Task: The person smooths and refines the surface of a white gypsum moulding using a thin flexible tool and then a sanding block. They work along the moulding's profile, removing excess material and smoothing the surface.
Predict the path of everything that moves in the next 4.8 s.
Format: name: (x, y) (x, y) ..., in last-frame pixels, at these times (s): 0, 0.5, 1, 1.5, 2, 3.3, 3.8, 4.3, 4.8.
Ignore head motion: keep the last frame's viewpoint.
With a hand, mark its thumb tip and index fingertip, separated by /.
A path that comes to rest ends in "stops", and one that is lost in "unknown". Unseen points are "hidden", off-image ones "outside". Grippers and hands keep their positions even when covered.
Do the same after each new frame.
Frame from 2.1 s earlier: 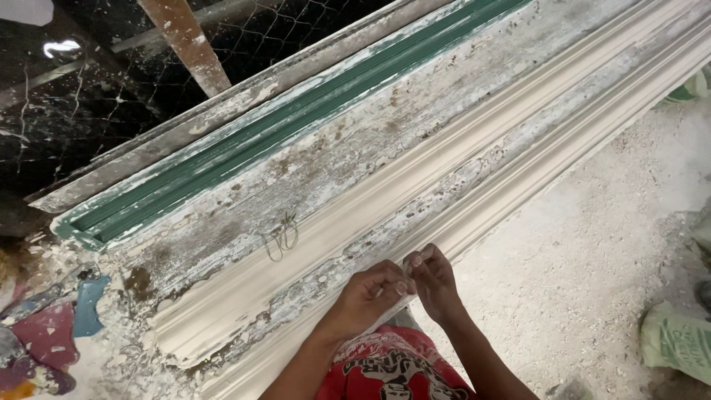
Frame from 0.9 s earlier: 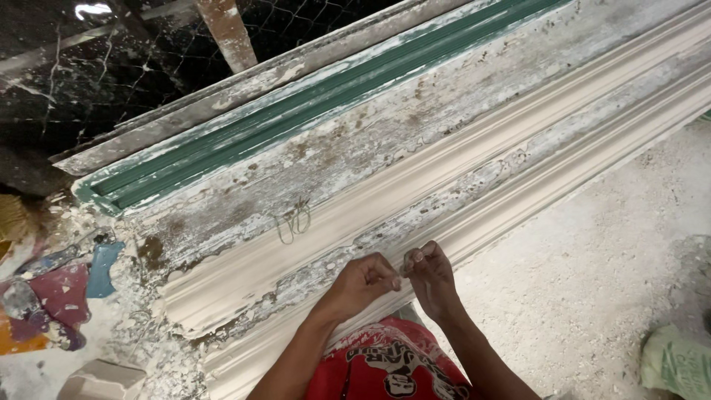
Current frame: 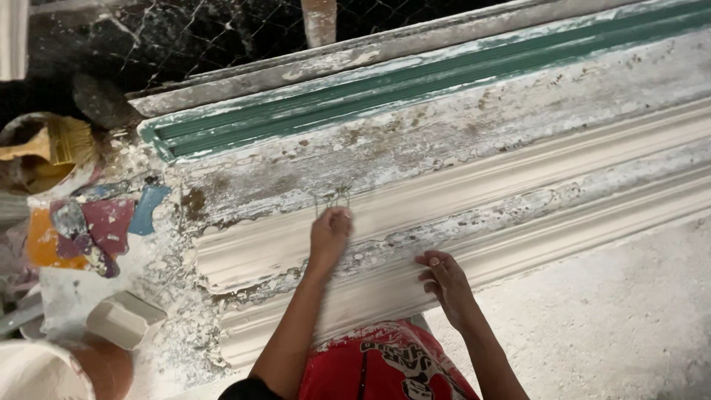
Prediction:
bunch of thin green string loops: (332, 201) (334, 200) (342, 205) (408, 247) (432, 258) hidden hidden hidden hidden
left hand: (348, 217)/(350, 217) (339, 213)/(327, 205) (332, 214)/(334, 204) (395, 264)/(407, 251) (419, 252)/(419, 231) (478, 178)/(474, 165) stops
right hand: (433, 262)/(425, 257) (430, 266)/(422, 264) (428, 268)/(422, 264) (409, 272)/(407, 241) (430, 263)/(428, 268) outside outside unknown

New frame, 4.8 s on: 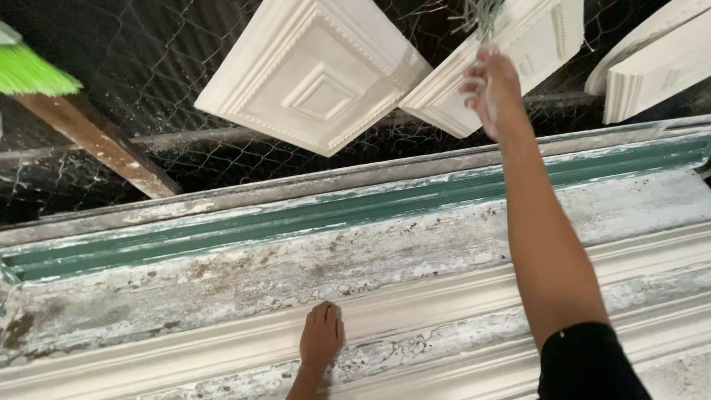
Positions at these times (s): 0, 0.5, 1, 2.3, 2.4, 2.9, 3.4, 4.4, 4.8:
left hand: (339, 320)/(335, 306) (346, 321)/(345, 304) outside outside outside outside outside outside outside
right hand: (489, 56)/(475, 61) (374, 347)/(366, 339) outside outside outside outside outside outside outside

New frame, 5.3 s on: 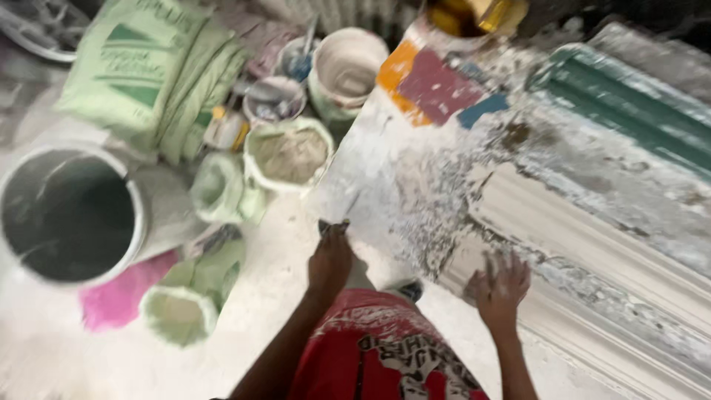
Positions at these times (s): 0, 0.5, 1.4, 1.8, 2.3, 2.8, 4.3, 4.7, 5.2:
putty knife with purple handle: (336, 227) (347, 179) (403, 247) (407, 273) (425, 277) (433, 263) (444, 261) (452, 257) (453, 252)
left hand: (345, 236)/(339, 226) (359, 199)/(345, 175) (395, 273)/(391, 239) (398, 295)/(394, 281) (409, 295)/(418, 274) (428, 279)/(428, 266) (434, 273)/(438, 254) (436, 275)/(439, 263) (445, 267)/(445, 263)
right hand: (479, 272)/(486, 255) (476, 266)/(488, 242) (457, 273)/(468, 250) (438, 256)/(441, 252) (447, 252)/(439, 240) (449, 252)/(434, 238) (462, 247)/(468, 247) stops

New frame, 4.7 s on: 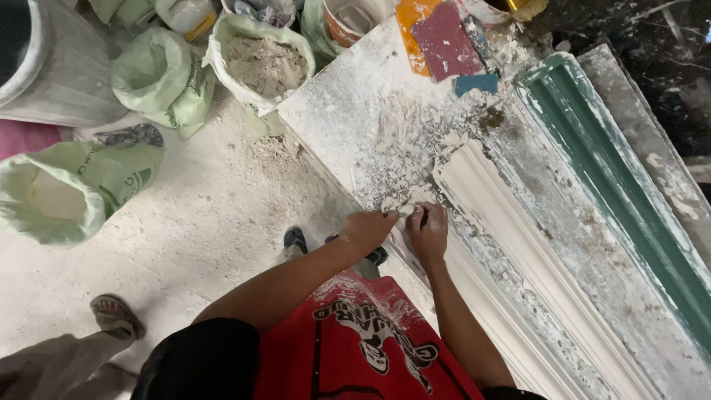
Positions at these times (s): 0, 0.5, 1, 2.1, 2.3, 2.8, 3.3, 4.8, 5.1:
putty knife with purple handle: (400, 213) (402, 210) (403, 215) (396, 217) (399, 214) (394, 217) (400, 209) (384, 220) (380, 221)
left hand: (378, 227)/(385, 217) (390, 221)/(391, 219) (378, 243)/(389, 221) (378, 234)/(382, 221) (383, 230)/(386, 218) (380, 227)/(384, 216) (382, 221)/(386, 215) (367, 230)/(371, 220) (364, 232)/(368, 219)
right hand: (416, 204)/(420, 200) (414, 201)/(424, 203) (416, 201)/(420, 201) (412, 207)/(416, 205) (414, 204)/(417, 203) (412, 205)/(417, 204) (413, 206)/(418, 206) (407, 216)/(411, 222) (402, 226)/(408, 231)

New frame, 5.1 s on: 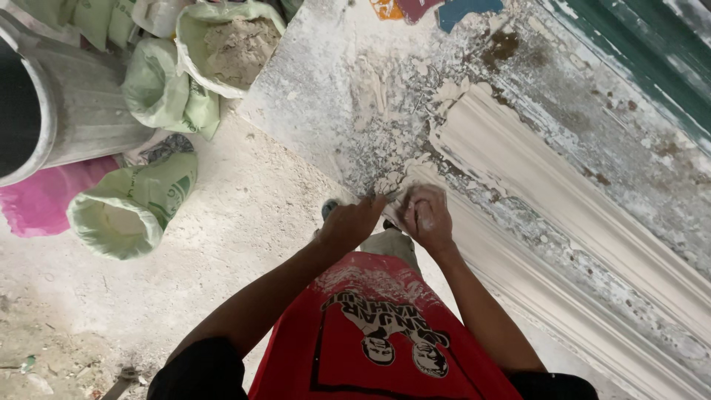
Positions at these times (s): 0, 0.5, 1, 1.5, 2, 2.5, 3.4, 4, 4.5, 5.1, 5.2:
putty knife with purple handle: (389, 198) (402, 196) (403, 177) (411, 186) (408, 162) (386, 201) (391, 201) (370, 194) (368, 200) (377, 182) (364, 188)
left hand: (373, 212)/(375, 199) (394, 210)/(389, 206) (394, 187)/(389, 181) (408, 205)/(399, 197) (399, 175)/(395, 168) (371, 221)/(370, 207) (380, 221)/(381, 211) (363, 230)/(363, 195) (345, 228)/(359, 208) (357, 208)/(366, 194) (359, 207)/(369, 193)
right hand: (408, 203)/(415, 208) (407, 205)/(412, 213) (414, 204)/(418, 202) (408, 209)/(416, 204) (411, 205)/(421, 192) (420, 205)/(422, 184) stops

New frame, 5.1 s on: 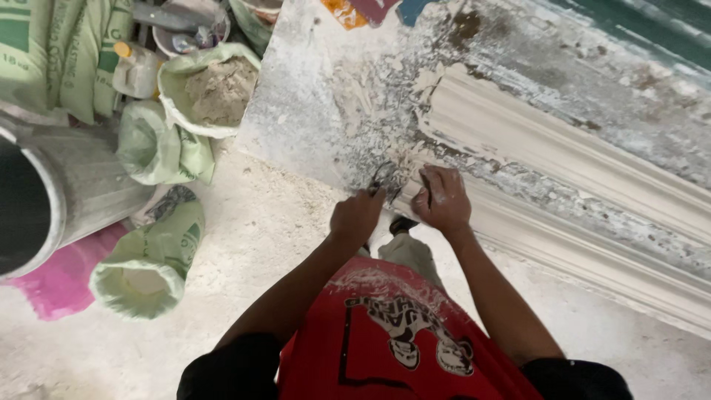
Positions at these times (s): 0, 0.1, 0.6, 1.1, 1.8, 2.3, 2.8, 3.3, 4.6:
putty knife with purple handle: (379, 181) (368, 190) (389, 159) (225, 97) (241, 104) (370, 138) (409, 130) (418, 129) (425, 108)
left hand: (366, 211)/(372, 195) (368, 210)/(374, 194) (382, 185)/(383, 179) (260, 107)/(244, 93) (258, 102)/(258, 95) (385, 164)/(357, 148) (408, 143)/(403, 133) (412, 148)/(409, 138) (414, 128)/(413, 122)
right hand: (426, 189)/(424, 171) (425, 189)/(424, 171) (425, 188)/(424, 168) (425, 178)/(424, 159) (416, 184)/(415, 164) (478, 154)/(474, 156) (439, 91)/(431, 93) (412, 93)/(410, 99) (448, 95)/(453, 88)

